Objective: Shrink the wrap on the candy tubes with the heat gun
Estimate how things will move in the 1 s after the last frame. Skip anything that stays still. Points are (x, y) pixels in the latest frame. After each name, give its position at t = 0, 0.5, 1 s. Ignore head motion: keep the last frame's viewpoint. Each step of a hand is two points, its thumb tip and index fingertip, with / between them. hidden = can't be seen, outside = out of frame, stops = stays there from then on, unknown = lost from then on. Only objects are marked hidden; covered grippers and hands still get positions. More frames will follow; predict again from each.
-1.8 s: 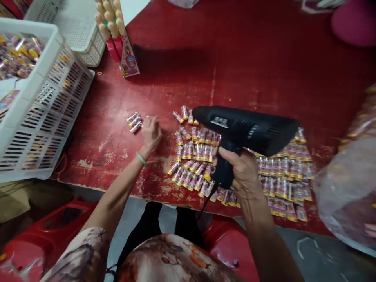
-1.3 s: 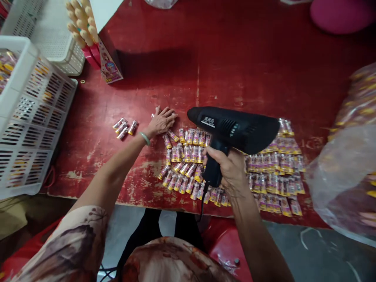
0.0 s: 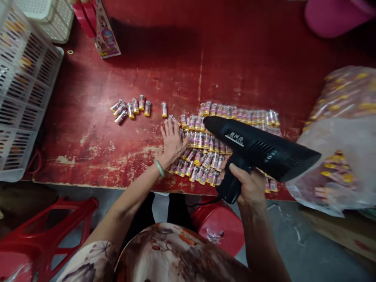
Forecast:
black heat gun: (256, 150) (274, 153) hidden
left hand: (189, 137)/(178, 122) (201, 132)/(204, 121) (168, 135)/(169, 122)
right hand: (227, 163)/(229, 162) (244, 165)/(243, 165) unknown

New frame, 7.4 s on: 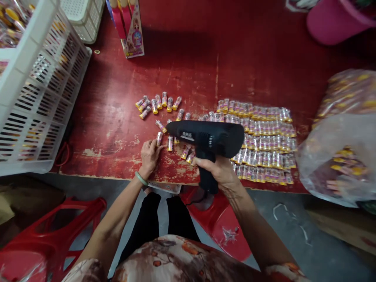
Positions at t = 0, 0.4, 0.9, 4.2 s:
black heat gun: (207, 138) (254, 139) (278, 159) (242, 188)
left hand: (162, 145)/(158, 141) (193, 137)/(191, 125) (178, 132)/(181, 122) (168, 163)/(164, 150)
right hand: (202, 153)/(206, 150) (233, 153)/(234, 153) (249, 172)/(247, 174) (223, 205)/(223, 209)

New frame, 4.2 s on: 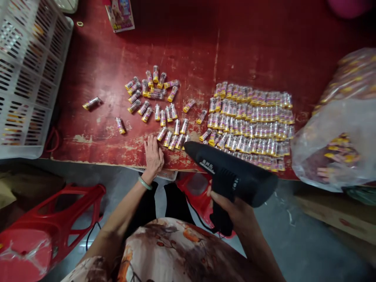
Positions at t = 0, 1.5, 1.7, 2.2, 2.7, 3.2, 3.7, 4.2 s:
black heat gun: (229, 172) (244, 174) (253, 141) (228, 112) (280, 158) (280, 184) (308, 206) hidden
pink candy tube with yellow cap: (189, 106) (189, 106) (189, 106) (191, 105) (194, 103) (188, 107) (182, 111) (182, 111)
left hand: (160, 150)/(157, 137) (173, 150)/(176, 141) (171, 147)/(174, 140) (176, 146)/(178, 142) (198, 117)/(200, 106) (187, 119)/(190, 106) (218, 156)/(221, 139) (191, 143)/(194, 130)
right hand: (210, 188)/(210, 192) (220, 185)/(222, 188) (225, 157)/(227, 158) (215, 132)/(213, 134) (247, 170)/(244, 170) (253, 192)/(248, 192) (270, 207)/(266, 206) unknown

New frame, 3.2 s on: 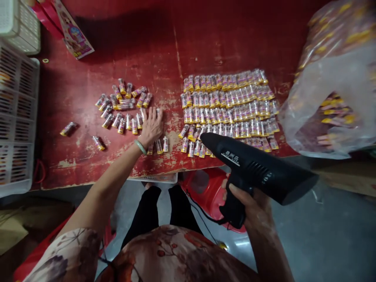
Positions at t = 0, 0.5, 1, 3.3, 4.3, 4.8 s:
black heat gun: (254, 169) (284, 187) hidden (267, 187) (171, 157) (183, 140)
pink candy tube with yellow cap: (154, 111) (148, 117) (148, 117) (148, 117) hidden hidden
left hand: (162, 122)/(162, 109) (199, 151)/(198, 134) (171, 144)/(170, 131) (167, 128)/(172, 123) (141, 156)/(134, 140) (134, 160)/(125, 147)
right hand: (228, 184)/(228, 183) (247, 196)/(247, 195) unknown

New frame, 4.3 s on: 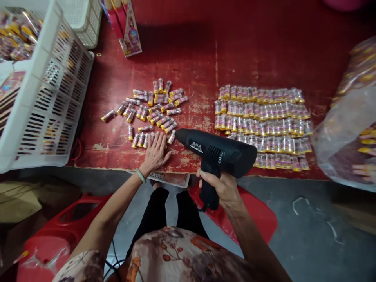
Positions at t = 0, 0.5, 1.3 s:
black heat gun: (216, 154) (235, 138) (352, 164)
left hand: (170, 151)/(166, 135) (162, 153)/(157, 140) (241, 117)/(241, 106)
right hand: (196, 171)/(196, 177) (212, 155)/(213, 157) (314, 175)/(305, 174)

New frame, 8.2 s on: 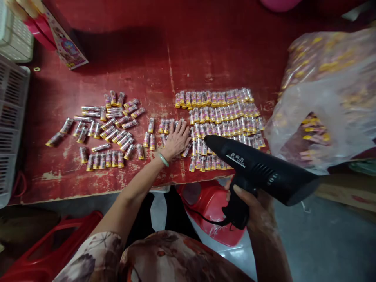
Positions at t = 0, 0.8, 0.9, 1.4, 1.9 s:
black heat gun: (257, 169) (249, 175) (260, 178) (243, 181) (259, 170)
left hand: (189, 138)/(189, 128) (161, 148)/(161, 138) (182, 161)/(184, 151) (166, 150)/(170, 142) (160, 135)/(159, 126)
right hand: (233, 185)/(233, 180) (226, 193)/(228, 188) (231, 194)/(233, 189) (221, 200)/(222, 198) (233, 187)/(232, 184)

